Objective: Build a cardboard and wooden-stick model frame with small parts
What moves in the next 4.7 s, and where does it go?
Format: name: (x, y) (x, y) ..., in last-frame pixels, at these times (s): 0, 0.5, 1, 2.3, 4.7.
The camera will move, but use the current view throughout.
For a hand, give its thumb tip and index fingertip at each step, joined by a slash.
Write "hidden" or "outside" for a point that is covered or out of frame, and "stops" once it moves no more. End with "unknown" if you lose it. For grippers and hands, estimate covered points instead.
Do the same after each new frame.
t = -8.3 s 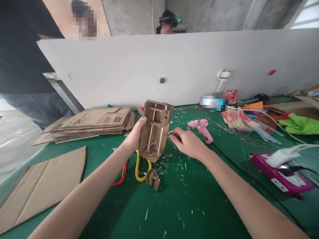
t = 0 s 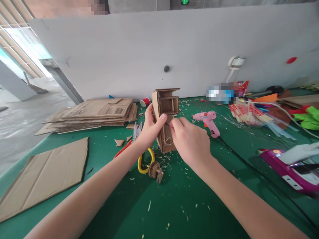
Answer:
cardboard model with wooden sticks: (167, 116) (165, 118) (162, 112) (159, 109) (164, 122)
slim metal craft knife: (169, 125) (171, 123) hidden (173, 122) (180, 122)
left hand: (165, 114)/(158, 103) (160, 110)/(158, 105) (175, 113)/(153, 104) (172, 112)/(152, 106) (156, 107)/(158, 92)
right hand: (177, 126)/(176, 129) (183, 128)/(178, 130) (181, 125)/(177, 127) (179, 133)/(174, 136) (171, 130)/(173, 124)

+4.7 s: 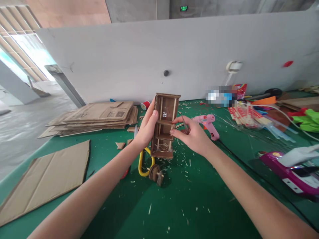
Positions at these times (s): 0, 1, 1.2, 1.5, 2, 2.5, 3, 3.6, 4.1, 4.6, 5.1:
slim metal craft knife: (179, 125) (169, 141) (171, 143) (168, 138) (166, 142) (165, 146) (166, 143) (170, 146) (166, 148) stops
right hand: (170, 133)/(172, 127) (177, 140)/(176, 145) (178, 143)/(180, 148) (176, 138)/(182, 144) (171, 142)/(174, 145) (169, 145)/(173, 151) (170, 143)/(175, 144) (174, 144)/(180, 147) (170, 147)/(176, 151) (168, 145)/(172, 146) (168, 147)/(174, 150)

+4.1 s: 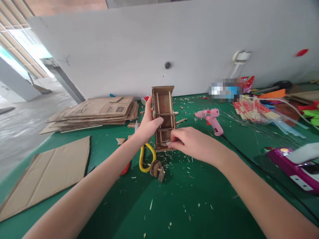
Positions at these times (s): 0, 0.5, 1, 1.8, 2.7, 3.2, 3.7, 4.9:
cardboard model with wooden sticks: (164, 118) (164, 117) (164, 118) (164, 118) (164, 118) (159, 118) (161, 117) (158, 117)
slim metal craft knife: (167, 143) (166, 141) (166, 143) (166, 141) (166, 141) (163, 138) (162, 138) (168, 132)
left hand: (163, 121)/(154, 95) (162, 120)/(153, 96) (163, 121)/(154, 95) (163, 120)/(152, 96) (161, 118)/(153, 96) (157, 114)/(157, 101) (159, 115)/(157, 99) (152, 113)/(156, 109)
right hand: (172, 143)/(178, 146) (170, 140)/(174, 142) (170, 142)/(176, 146) (170, 141)/(176, 144) (170, 140)/(177, 142) (169, 137)/(174, 139) (166, 137)/(172, 139) (171, 133)/(176, 136)

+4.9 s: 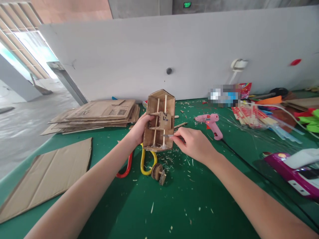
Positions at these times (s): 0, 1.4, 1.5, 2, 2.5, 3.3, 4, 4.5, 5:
cardboard model with wooden sticks: (160, 121) (163, 117) (164, 116) (164, 117) (170, 117) (158, 123) (157, 121) hidden hidden
slim metal craft knife: (170, 135) (174, 133) hidden hidden hidden (179, 113) (171, 120) (172, 119) (177, 120)
right hand: (173, 137)/(177, 140) (191, 146)/(179, 146) (189, 149)/(177, 151) (178, 152)/(174, 155) (177, 144)/(177, 150) (183, 119)/(180, 119) (178, 124)/(171, 123) (178, 121)/(178, 126) (182, 121)/(182, 126)

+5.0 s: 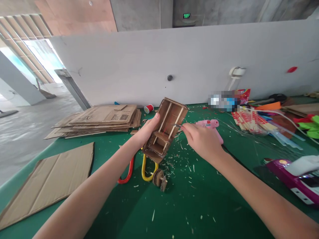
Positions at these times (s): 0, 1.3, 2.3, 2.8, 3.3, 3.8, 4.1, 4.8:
slim metal craft knife: (178, 126) (175, 129) (171, 129) (178, 125) (174, 131) (176, 126) (176, 126) (178, 128)
right hand: (184, 127)/(184, 132) (179, 132)/(182, 136) (176, 131)/(180, 136) (182, 131)/(185, 136) (179, 131)/(182, 137) (179, 131)/(182, 136) (180, 130)/(184, 135) (184, 132)/(186, 136)

